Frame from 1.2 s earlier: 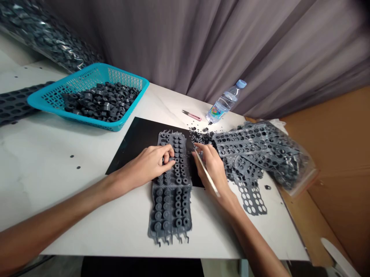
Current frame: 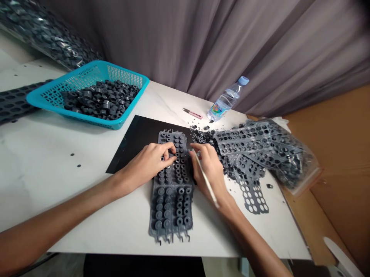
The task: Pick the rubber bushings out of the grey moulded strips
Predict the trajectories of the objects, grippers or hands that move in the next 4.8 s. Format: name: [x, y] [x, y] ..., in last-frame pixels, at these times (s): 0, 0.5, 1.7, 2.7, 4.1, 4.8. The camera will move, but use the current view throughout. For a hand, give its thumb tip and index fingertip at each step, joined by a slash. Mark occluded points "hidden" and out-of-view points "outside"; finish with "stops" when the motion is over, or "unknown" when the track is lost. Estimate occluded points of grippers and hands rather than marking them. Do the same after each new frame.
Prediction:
white pen-shaped craft knife: [205, 177] [206, 179] [202, 173] [211, 169] [206, 171] [199, 172]
right hand: [191, 153]/[190, 147] [187, 164]/[188, 162] [184, 158]/[185, 157] [199, 149]/[198, 143] [192, 154]/[191, 152] [182, 155]/[182, 151]

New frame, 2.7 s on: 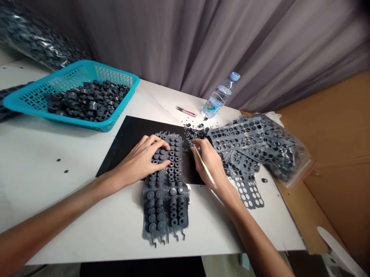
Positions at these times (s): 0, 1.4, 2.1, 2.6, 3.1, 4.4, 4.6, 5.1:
white pen-shaped craft knife: [205, 167] [200, 169] [193, 171] [194, 170] [189, 172] [193, 172] [197, 172] [197, 170]
right hand: [192, 148]/[191, 142] [185, 153]/[184, 151] [176, 155]/[175, 151] [174, 157]/[177, 156] [176, 151]/[176, 147] [176, 153]/[174, 146] [178, 156]/[175, 149] [178, 158]/[178, 155]

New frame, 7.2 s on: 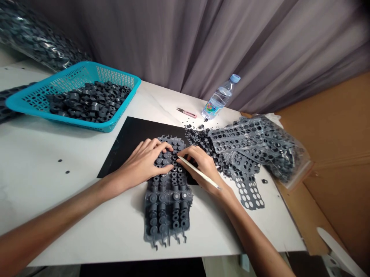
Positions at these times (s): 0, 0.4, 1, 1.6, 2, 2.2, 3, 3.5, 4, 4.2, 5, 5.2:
grey moulded strip of rubber bushings: [168, 192] [168, 193] [168, 193] [167, 192] [167, 192] [167, 192] [167, 193] [167, 200] stops
white pen-shaped craft knife: [199, 172] [200, 174] [198, 173] [219, 160] [205, 173] [204, 173] [205, 167] [202, 168] [202, 169] [200, 171] [203, 169] [203, 169]
left hand: [171, 165]/[171, 152] [171, 165]/[171, 152] [170, 165]/[170, 152] [171, 165]/[170, 152] [170, 165]/[174, 150] [170, 165]/[176, 152] stops
right hand: [180, 160]/[179, 158] [179, 160]/[179, 156] [179, 158]/[177, 153] [208, 144]/[205, 139] [185, 161]/[184, 160] [185, 161]/[183, 158] [193, 149]/[191, 142] [184, 156]/[183, 155] [184, 157]/[183, 155] [183, 156]/[181, 151] [185, 157]/[185, 155] [184, 157]/[184, 155]

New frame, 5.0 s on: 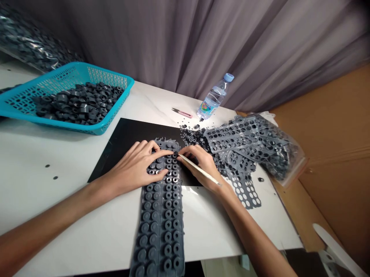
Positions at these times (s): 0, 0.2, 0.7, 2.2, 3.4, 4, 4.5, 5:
white pen-shaped craft knife: [199, 169] [198, 169] [203, 164] [195, 168] [192, 171] [191, 172] [203, 163] [195, 161]
left hand: [165, 168]/[172, 153] [166, 168]/[172, 153] [166, 169]/[172, 155] [165, 157]/[166, 151] [167, 153]/[167, 150] [167, 154]/[167, 151] [168, 154]/[166, 149] [168, 154]/[169, 146]
right hand: [180, 158]/[180, 156] [179, 158]/[179, 155] [190, 146]/[188, 141] [177, 155]/[176, 153] [172, 160]/[173, 157] [171, 159]/[171, 154] [190, 146]/[190, 139] [176, 152]/[176, 151]

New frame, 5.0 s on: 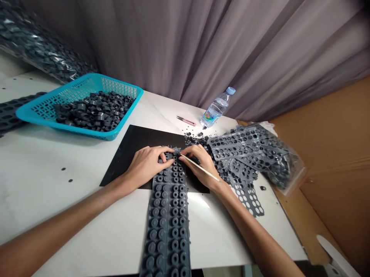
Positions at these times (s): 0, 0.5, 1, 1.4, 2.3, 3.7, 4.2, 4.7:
grey moulded strip of rubber bushings: [169, 208] [168, 208] [168, 208] [168, 208] [168, 208] [169, 207] [167, 195] [167, 196]
white pen-shaped craft knife: [200, 168] [197, 171] [198, 170] [204, 171] [197, 167] [195, 187] [187, 160] [183, 164]
left hand: [173, 160]/[174, 152] [173, 160]/[174, 153] [174, 160]/[174, 153] [173, 160]/[178, 152] [173, 161]/[177, 156] [163, 160]/[162, 159] [159, 150]/[163, 148] [161, 149]/[161, 148]
right hand: [182, 158]/[182, 157] [180, 160]/[179, 158] [189, 150]/[187, 145] [186, 160]/[186, 159] [191, 148]/[190, 143] [179, 168]/[176, 165] [171, 148]/[171, 146] [164, 155]/[166, 153]

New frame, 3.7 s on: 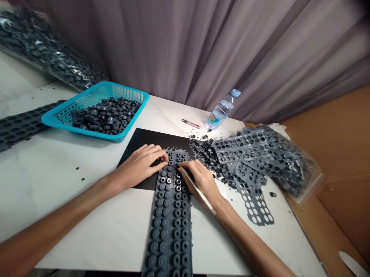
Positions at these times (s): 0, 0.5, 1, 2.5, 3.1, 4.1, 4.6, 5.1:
grey moulded strip of rubber bushings: [172, 209] [170, 197] stops
white pen-shaped craft knife: [198, 190] [190, 163] [186, 166] [187, 173] [193, 166] [190, 175] [207, 165] [189, 179]
left hand: [167, 162]/[166, 162] [164, 152]/[167, 150] [165, 152]/[166, 151] [165, 155]/[164, 154] [166, 157]/[164, 154] [167, 158]/[169, 154] [168, 156]/[168, 154] [163, 161]/[164, 158]
right hand: [182, 170]/[179, 168] [175, 150]/[175, 148] [168, 157]/[170, 156] [167, 163]/[168, 161] [183, 147]/[181, 142] [172, 163]/[171, 157] [200, 148]/[198, 144] [168, 167]/[168, 164]

